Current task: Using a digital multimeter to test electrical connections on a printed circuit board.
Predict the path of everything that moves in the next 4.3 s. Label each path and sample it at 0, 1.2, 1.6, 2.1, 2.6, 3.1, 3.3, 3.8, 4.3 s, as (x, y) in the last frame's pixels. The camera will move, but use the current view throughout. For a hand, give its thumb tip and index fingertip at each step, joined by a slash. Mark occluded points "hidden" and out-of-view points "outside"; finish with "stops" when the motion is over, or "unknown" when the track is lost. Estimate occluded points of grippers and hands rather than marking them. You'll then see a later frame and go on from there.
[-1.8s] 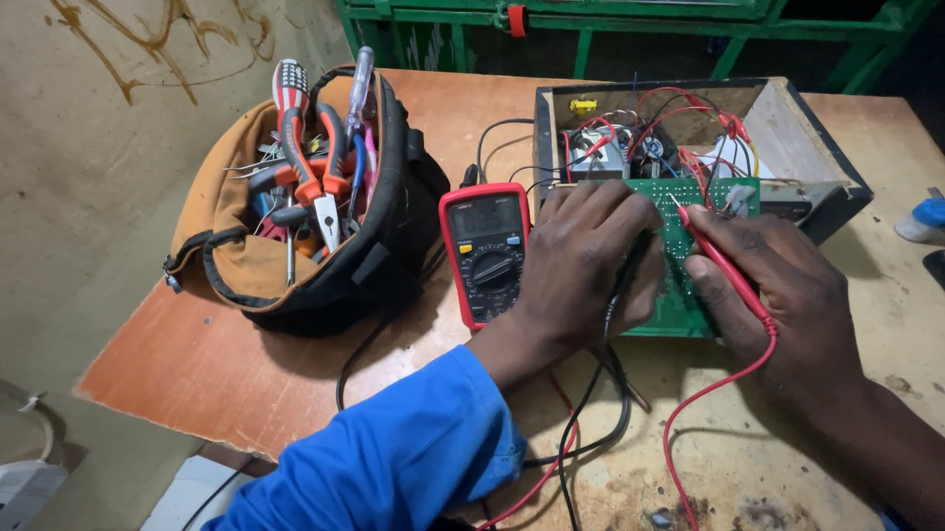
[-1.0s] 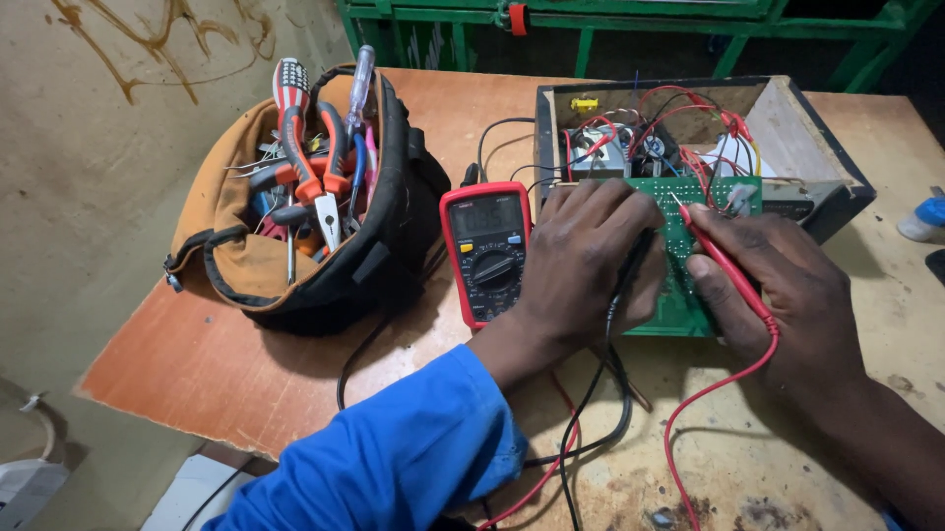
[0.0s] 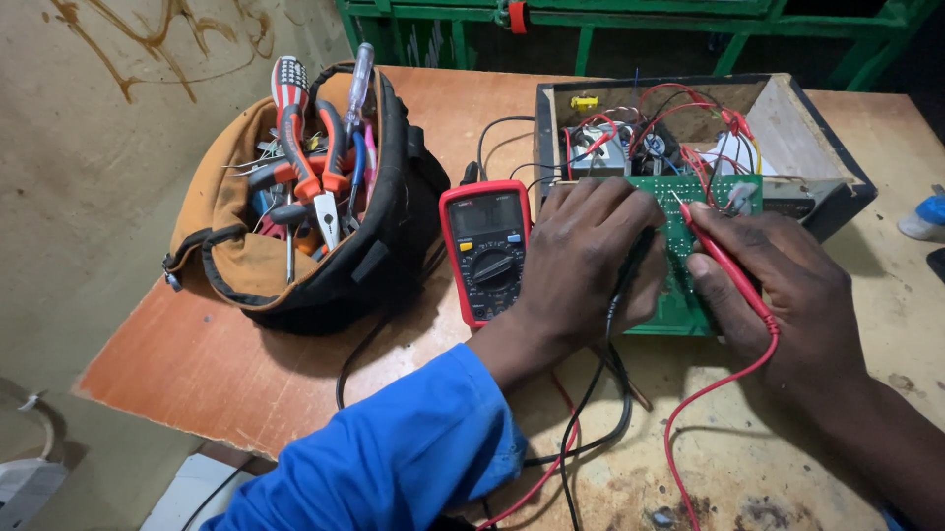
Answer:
left hand: (657, 248)/(654, 227) (657, 246)/(656, 227) (655, 245)/(654, 230) (656, 241)/(654, 228) (658, 240)/(654, 231) (650, 234)/(650, 224) stops

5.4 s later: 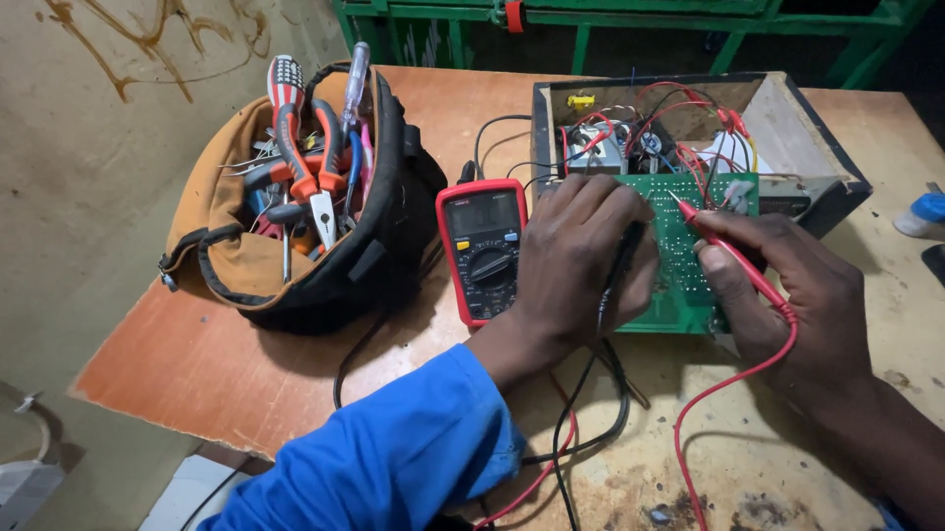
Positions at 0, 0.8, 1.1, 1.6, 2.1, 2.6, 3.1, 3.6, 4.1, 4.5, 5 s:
red multimeter probe: (732, 255) (733, 254) (730, 256) (777, 273) (822, 270) (793, 257) (787, 259) (787, 256) (786, 258) stops
black multimeter probe: (622, 258) (620, 258) (622, 257) (623, 259) (646, 257) (648, 266) stops
left hand: (642, 238)/(642, 224) (644, 240)/(639, 226) (644, 239)/(641, 226) (644, 234)/(644, 229) (696, 248)/(680, 230) (694, 250)/(681, 247) stops
right hand: (708, 251)/(699, 212) (708, 252)/(699, 212) (708, 256)/(698, 218) (730, 241)/(748, 238) (810, 239)/(770, 223) (783, 208)/(743, 209) (779, 212)/(739, 206) (774, 208)/(734, 211) (772, 209)/(736, 210) (767, 213)/(735, 210) (765, 215)/(735, 219)

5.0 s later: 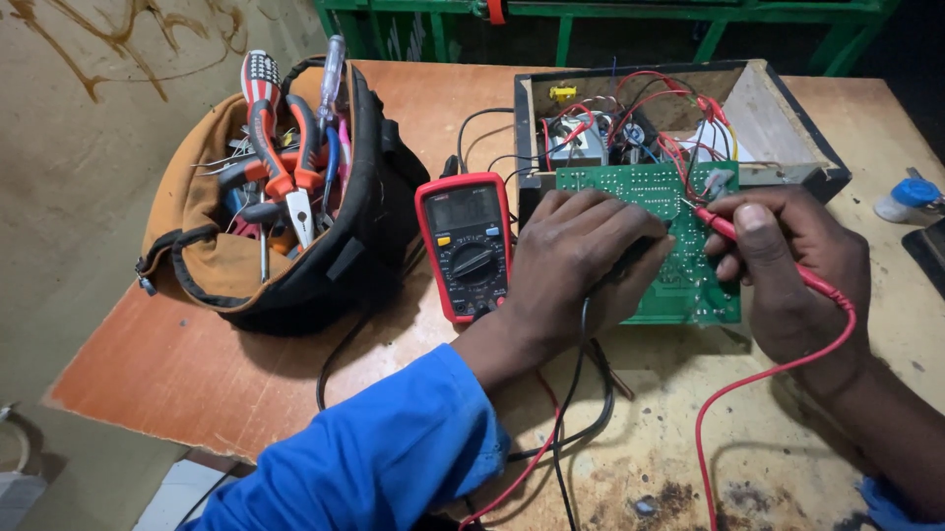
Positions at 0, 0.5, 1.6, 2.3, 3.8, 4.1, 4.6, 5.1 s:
red multimeter probe: (766, 254) (772, 249) (818, 250) (803, 268) (811, 265) (808, 258) stops
black multimeter probe: (626, 260) (614, 259) (628, 280) stops
left hand: (672, 240)/(658, 239) (655, 238)/(647, 246) (670, 272)/(661, 271) (668, 269)/(663, 271) (670, 272)/(650, 276) stops
right hand: (743, 204)/(714, 209) (759, 198)/(714, 200) (735, 236)/(727, 248) (725, 246)/(708, 258) (733, 243)/(709, 254) stops

